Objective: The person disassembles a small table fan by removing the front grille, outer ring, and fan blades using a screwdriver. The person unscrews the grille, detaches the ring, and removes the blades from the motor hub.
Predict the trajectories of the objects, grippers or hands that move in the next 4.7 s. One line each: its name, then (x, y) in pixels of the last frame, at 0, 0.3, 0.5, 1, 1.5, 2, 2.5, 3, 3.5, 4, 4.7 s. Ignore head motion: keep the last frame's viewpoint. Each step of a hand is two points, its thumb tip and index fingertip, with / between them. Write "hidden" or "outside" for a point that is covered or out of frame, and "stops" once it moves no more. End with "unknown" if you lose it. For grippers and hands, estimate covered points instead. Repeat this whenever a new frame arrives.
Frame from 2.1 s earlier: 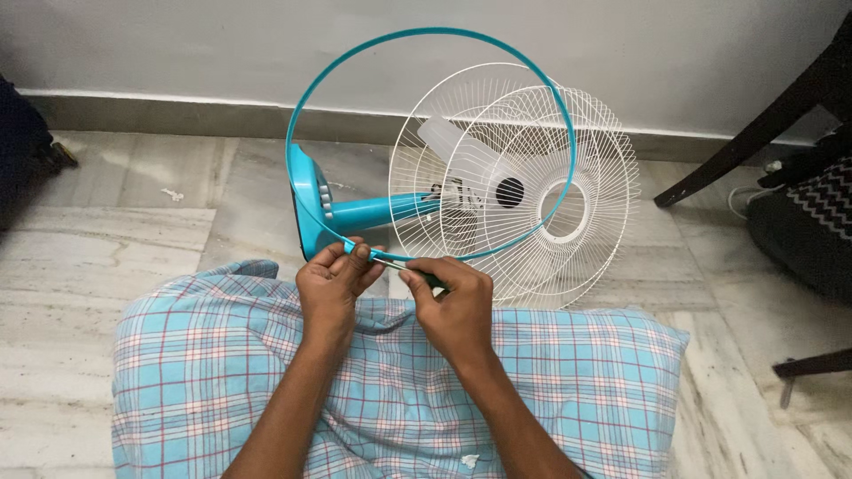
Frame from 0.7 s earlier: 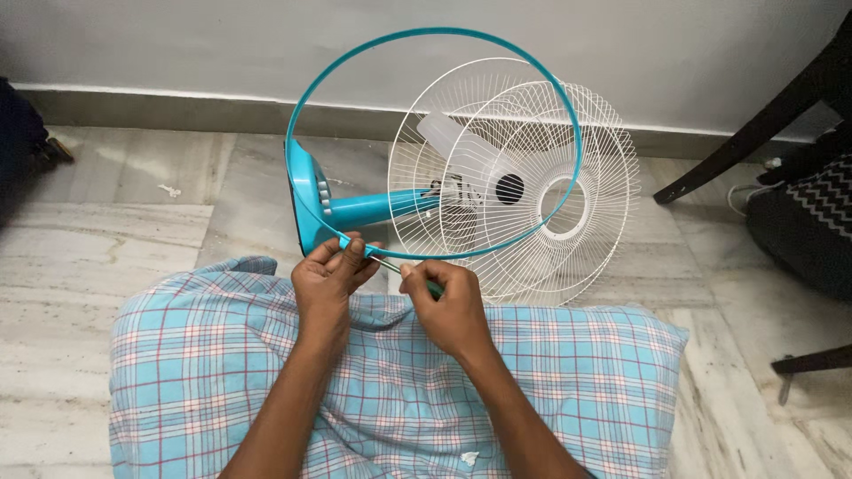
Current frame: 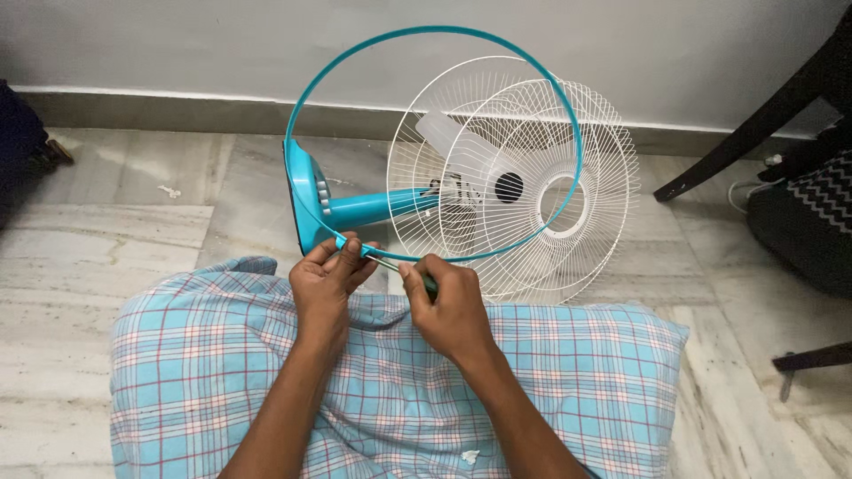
turquoise plastic grille ring: (435, 29) (432, 28) (432, 29) (431, 25) (427, 22) (428, 23) (424, 20) (424, 20) (425, 21) (425, 23) (478, 52)
green-handled screwdriver: (415, 277) (408, 281) (407, 279) (412, 282) (409, 279) (412, 283) (423, 264) (431, 263) (427, 265) (435, 262) (437, 261)
left hand: (355, 243)/(355, 238) (356, 243)/(356, 238) (360, 245)/(360, 240) (363, 247)/(361, 240) (362, 246)/(360, 238) (361, 246)/(363, 240) (366, 248)/(377, 249) (355, 241)/(381, 264) (377, 250)/(379, 285) (377, 250)/(388, 285) (400, 258)/(402, 295)
right hand: (405, 272)/(411, 288) (395, 284)/(405, 271) (403, 269)/(411, 298) (400, 274)/(405, 289) (392, 282)/(400, 270) (390, 289)/(414, 299) (401, 260)/(404, 264) (409, 263)/(412, 270) (407, 265)/(407, 271) (404, 271)/(405, 252) (418, 271)/(414, 243)

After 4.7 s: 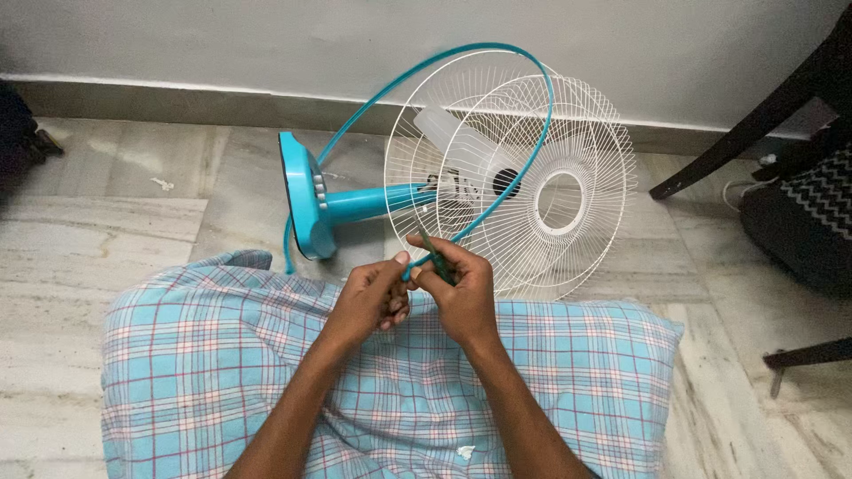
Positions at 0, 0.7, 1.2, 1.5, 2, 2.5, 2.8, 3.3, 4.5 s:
turquoise plastic grille ring: (482, 45) (490, 44) (497, 47) (507, 54) stops
green-handled screwdriver: (437, 258) (436, 264) (464, 251) (490, 241) (729, 323) outside outside (805, 471) (839, 469)
small metal screw: hidden hidden (430, 254) (456, 246) (674, 304) (794, 467) (792, 468) hidden (750, 458)
left hand: (399, 255)/(401, 293) (401, 250)/(401, 285) (391, 243)/(389, 277) (366, 245)/(385, 272) (629, 298)/(628, 296) (792, 444)/(787, 439) (763, 435)/(783, 432) (766, 437)/(772, 436) (801, 407)/(795, 387)
right hand: (417, 268)/(413, 240) (421, 263)/(423, 230) (439, 250)/(439, 237) (468, 242)/(466, 231) (688, 312)/(690, 303) (807, 476)/(813, 475) (809, 477)/(816, 476) (796, 464)/(803, 459) (813, 461)/(803, 472)

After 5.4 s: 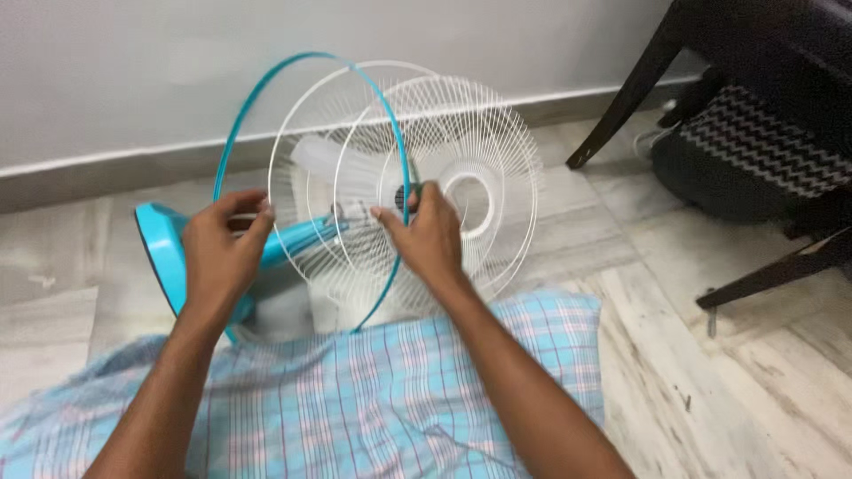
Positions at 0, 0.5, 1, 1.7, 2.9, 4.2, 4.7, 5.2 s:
turquoise plastic grille ring: (317, 55) outside (616, 210) (846, 264) (770, 245) (769, 330) (723, 326) (712, 334)
green-handled screwdriver: (415, 184) (534, 92) outside outside outside (661, 422) (580, 465) (671, 455)
left hand: (269, 213)/(264, 194) (229, 172)/(141, 137) (263, 190)/(209, 161) (260, 84)/(268, 87) (699, 460)/(679, 475) (651, 364)/(642, 368) (583, 397)/(584, 380) (581, 431)/(579, 428)
right hand: (378, 212)/(415, 207) (488, 96)/(496, 113) (775, 25)/(793, 67) outside (849, 466)/outside (646, 424)/(646, 424) (565, 472)/(578, 467) (637, 451)/(655, 467)

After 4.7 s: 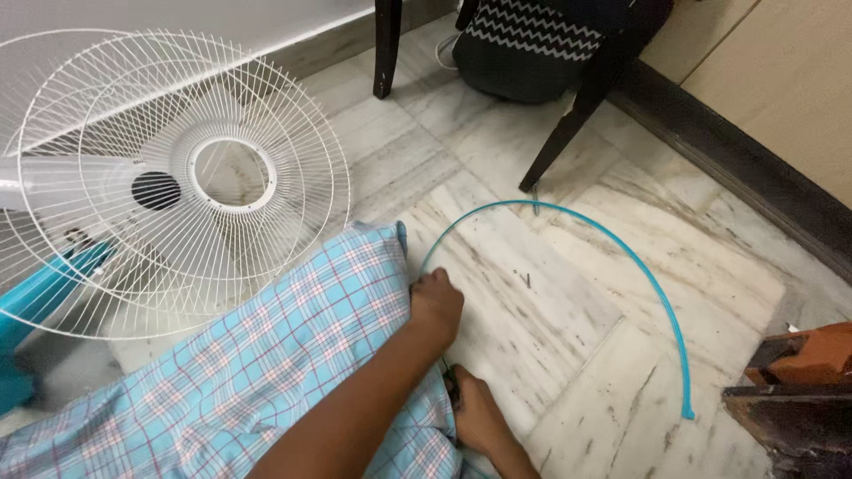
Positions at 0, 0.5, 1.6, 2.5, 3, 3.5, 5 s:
green-handled screwdriver: (450, 381) (527, 334) (371, 157) hidden hidden (154, 172) outside
white wire front grille: (221, 170) (221, 170) (241, 178) (260, 43) (297, 70) (8, 101) outside
left hand: (445, 315)/(443, 298) (460, 343)/(461, 340) (83, 179)/(71, 203) outside/(190, 168) outside outside outside
right hand: (436, 394)/(449, 383) (500, 344)/(517, 350) (328, 152)/(354, 174) (362, 47)/(315, 39) (385, 60)/(313, 116) (171, 83)/(100, 124) outside

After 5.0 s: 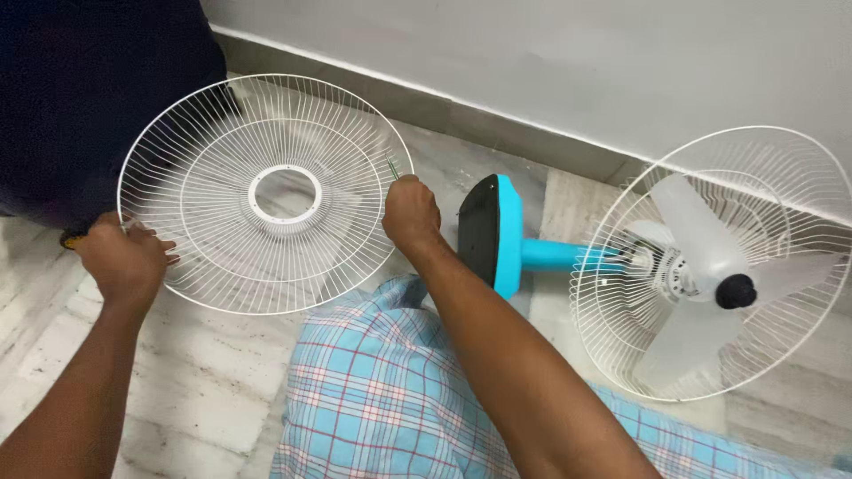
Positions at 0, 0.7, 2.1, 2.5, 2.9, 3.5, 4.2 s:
green-handled screwdriver: (395, 174) hidden (780, 344) (744, 328) (745, 331) (741, 328) (764, 332)
white wire front grille: (273, 194) (281, 202) (431, 256) stops
turquoise table fan body with rear grille: (552, 255) (552, 255) (567, 274) (559, 252) (546, 249) stops
translucent three-blade fan rotor: (712, 277) (712, 277) (720, 301) (710, 300) (714, 302) (713, 299) (704, 302)
black blade-locking knob: (735, 291) (735, 291) (737, 318) (725, 316) (729, 317) (728, 315) (720, 315)
left hand: (140, 229)/(145, 228) (166, 234)/(143, 234) (625, 272)/(600, 219) (609, 245)/(598, 206) (662, 312)/(702, 270) (679, 298)/(715, 284) (672, 332)/(684, 311)
right hand: (396, 215)/(406, 196) (355, 232)/(380, 224) (743, 322)/(776, 337) (726, 324)/(764, 334) (730, 327)/(768, 337) (731, 331)/(767, 335) (733, 328)/(757, 334)

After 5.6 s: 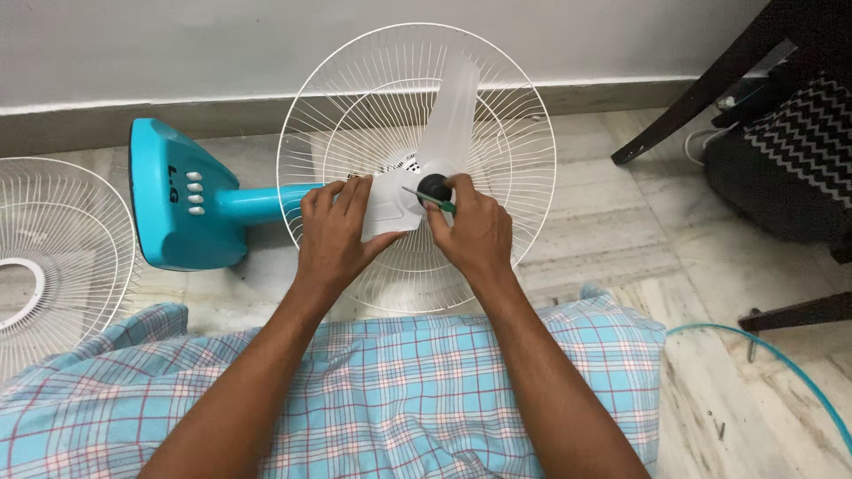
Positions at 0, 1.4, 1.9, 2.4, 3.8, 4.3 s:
green-handled screwdriver: (435, 201) (447, 199) (441, 200) (422, 214) (399, 217) (393, 224)
translucent three-blade fan rotor: (421, 189) (425, 189) (423, 189) (411, 196) (392, 191) (390, 193)
black blade-locking knob: (434, 190) (436, 192) (434, 191) (423, 200) (394, 199) (390, 203)
right hand: (427, 206)/(448, 187) (430, 205)/(458, 206) (432, 210)/(452, 181) (416, 214)/(433, 198) (389, 225)/(412, 200) (388, 226)/(403, 192)

